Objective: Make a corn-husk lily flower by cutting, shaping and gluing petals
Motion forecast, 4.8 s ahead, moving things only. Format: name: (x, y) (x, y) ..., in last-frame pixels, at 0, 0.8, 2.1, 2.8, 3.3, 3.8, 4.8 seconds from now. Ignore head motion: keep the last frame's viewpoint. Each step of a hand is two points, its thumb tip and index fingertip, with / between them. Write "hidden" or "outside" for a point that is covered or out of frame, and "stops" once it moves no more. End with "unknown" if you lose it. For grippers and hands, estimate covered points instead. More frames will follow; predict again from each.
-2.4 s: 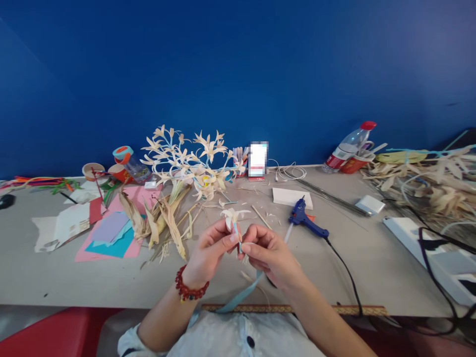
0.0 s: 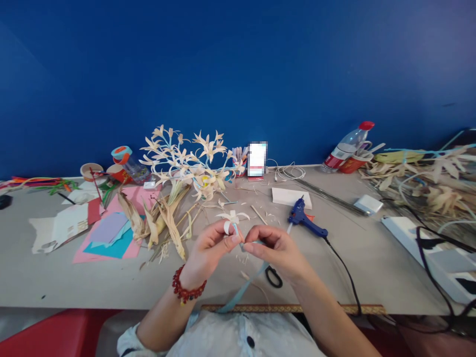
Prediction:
corn-husk lily flower on a short stem: (234, 221) (236, 221) (238, 218) (221, 224) (220, 229) (220, 234) (222, 224)
light blue ribbon: (253, 277) (253, 275) (249, 271) (249, 277) (237, 271) (232, 271) (228, 265)
blue hot glue gun: (301, 215) (301, 215) (301, 215) (301, 215) (301, 215) (301, 215) (307, 254)
left hand: (239, 233)/(239, 242) (240, 236)/(241, 245) (241, 236)/(237, 239) (233, 232)/(232, 233) (232, 234)/(230, 236) (235, 240)/(231, 240) (235, 229)/(232, 231)
right hand: (243, 245)/(250, 250) (242, 249)/(246, 252) (242, 242)/(248, 250) (248, 247)/(245, 249) (241, 297)/(236, 271) (309, 227)/(308, 214) (297, 263)/(291, 261)

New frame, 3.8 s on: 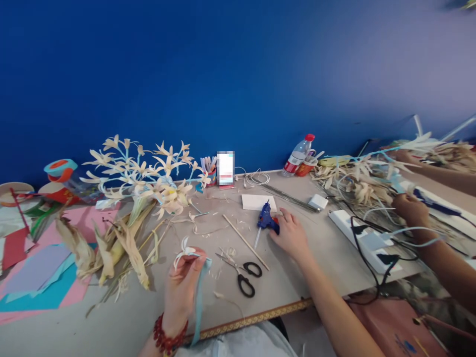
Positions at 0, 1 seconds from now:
corn-husk lily flower on a short stem: (187, 254) (190, 241)
blue hot glue gun: (266, 218) (271, 261)
left hand: (203, 258)/(199, 259) (203, 246)/(200, 248)
right hand: (275, 229)/(274, 217) (264, 271)/(259, 269)

